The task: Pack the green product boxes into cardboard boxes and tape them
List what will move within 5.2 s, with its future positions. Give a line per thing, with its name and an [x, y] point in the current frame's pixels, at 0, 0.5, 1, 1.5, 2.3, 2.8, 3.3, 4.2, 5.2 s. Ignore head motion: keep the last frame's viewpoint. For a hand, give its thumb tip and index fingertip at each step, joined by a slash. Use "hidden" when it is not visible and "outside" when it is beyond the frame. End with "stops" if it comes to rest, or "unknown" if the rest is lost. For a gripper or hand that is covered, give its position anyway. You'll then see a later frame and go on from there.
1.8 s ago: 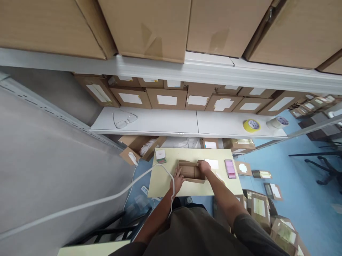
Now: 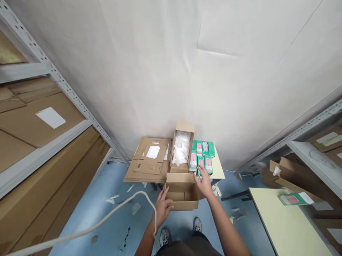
small cardboard shipping box: [182, 192] [175, 182] [174, 180] [172, 177] [210, 186] [277, 224] [311, 234] [303, 223] [306, 224]
green product box: [294, 199] [294, 199] [294, 199] [294, 199] [294, 199] [294, 199] [294, 199] [287, 187] [301, 228]
bunch of white paper strips: hidden hidden hidden [181, 149] [207, 188] [271, 224] [301, 227] [304, 224] hidden
left hand: [171, 207]/[173, 206] [165, 195]/[167, 194] [162, 192]/[165, 191] [159, 186]/[162, 186] [201, 195]/[202, 195] [261, 223]/[260, 223] [291, 222]/[292, 224] [289, 185]/[297, 182] [294, 215]/[304, 211]
right hand: [195, 176]/[195, 167] [182, 160]/[181, 150] [181, 154]/[180, 153] [186, 150]/[184, 150] [222, 195]/[221, 182] outside/[311, 247] outside unknown

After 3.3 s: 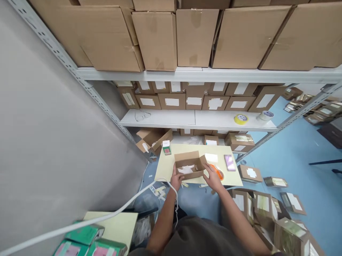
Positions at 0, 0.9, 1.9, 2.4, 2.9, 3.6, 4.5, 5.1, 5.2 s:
small cardboard shipping box: [189, 166] [184, 162] [185, 161] [186, 161] [185, 161] [160, 213] outside outside outside
green product box: [167, 148] [164, 147] [187, 159] [187, 162] [185, 163] [162, 214] outside outside outside
bunch of white paper strips: [186, 169] [185, 162] hidden hidden hidden hidden hidden hidden hidden
left hand: [183, 177]/[184, 176] [162, 150]/[162, 142] [180, 165]/[178, 154] [181, 173]/[181, 164] unknown

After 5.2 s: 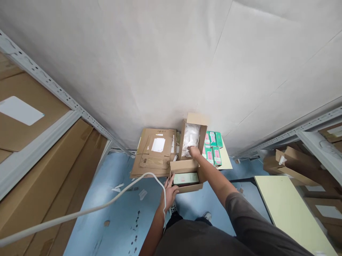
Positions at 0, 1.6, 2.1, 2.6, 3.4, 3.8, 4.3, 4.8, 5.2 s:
small cardboard shipping box: [186, 176] [294, 203] [307, 213] [301, 216] [301, 213] [295, 211] [293, 209] [292, 206] [295, 209]
green product box: [186, 178] [300, 208] [312, 214] [308, 216] [308, 213] hidden hidden hidden hidden
orange and blue tape dispenser: outside outside outside outside outside outside outside [294, 249] [303, 248]
bunch of white paper strips: [190, 149] [297, 202] [311, 211] [306, 213] hidden hidden hidden hidden hidden
left hand: [176, 191]/[179, 193] [280, 199]/[279, 201] [292, 203]/[298, 205] [288, 202]/[296, 202] [295, 201]/[307, 199] unknown
right hand: [190, 152]/[187, 150] [318, 228]/[326, 222] [317, 235]/[328, 235] [316, 236]/[328, 250] [308, 229]/[329, 237] [308, 229]/[315, 227] [318, 251]/[328, 253] [298, 252]/[305, 254] [314, 255]/outside

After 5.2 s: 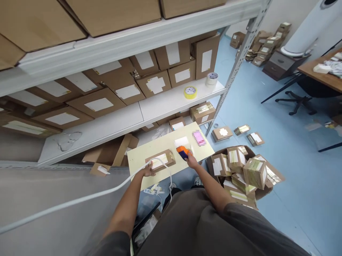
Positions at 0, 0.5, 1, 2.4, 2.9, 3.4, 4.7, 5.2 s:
small cardboard shipping box: [160, 161] [161, 162] [157, 164] [157, 164] [157, 164] [158, 164] [137, 171] [143, 169]
orange and blue tape dispenser: [184, 152] [161, 159] [165, 162] [166, 158] [167, 159] [166, 161] [144, 165] [146, 163]
left hand: [158, 175]/[151, 162] [159, 173]/[155, 162] [150, 161]/[155, 161] [140, 169]/[142, 169] unknown
right hand: [185, 159]/[184, 152] [160, 164]/[162, 160] [160, 167]/[165, 163] [161, 162]/[168, 158] [163, 163]/[168, 158] [158, 163]/[166, 158] [135, 169]/[146, 163] [140, 167]/[150, 159]

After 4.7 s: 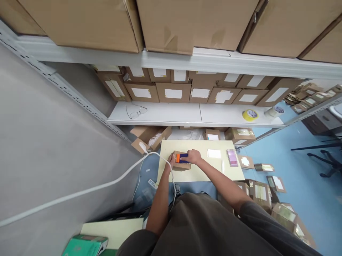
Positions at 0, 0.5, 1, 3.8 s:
small cardboard shipping box: [181, 161] [187, 162] [193, 164] hidden
orange and blue tape dispenser: [182, 158] [187, 158] [189, 157] [195, 161]
right hand: [180, 159]/[188, 157] [186, 159]/[193, 156] [187, 161]/[193, 155] [194, 163]/[200, 159]

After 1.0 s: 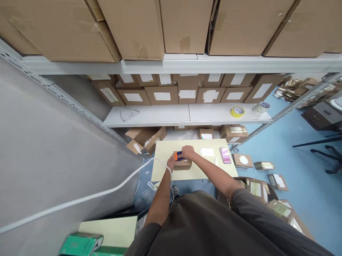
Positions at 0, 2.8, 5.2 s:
orange and blue tape dispenser: [179, 156] [185, 160] [205, 164]
right hand: [177, 159]/[183, 153] [183, 162]/[190, 158] [198, 162]/[200, 156]

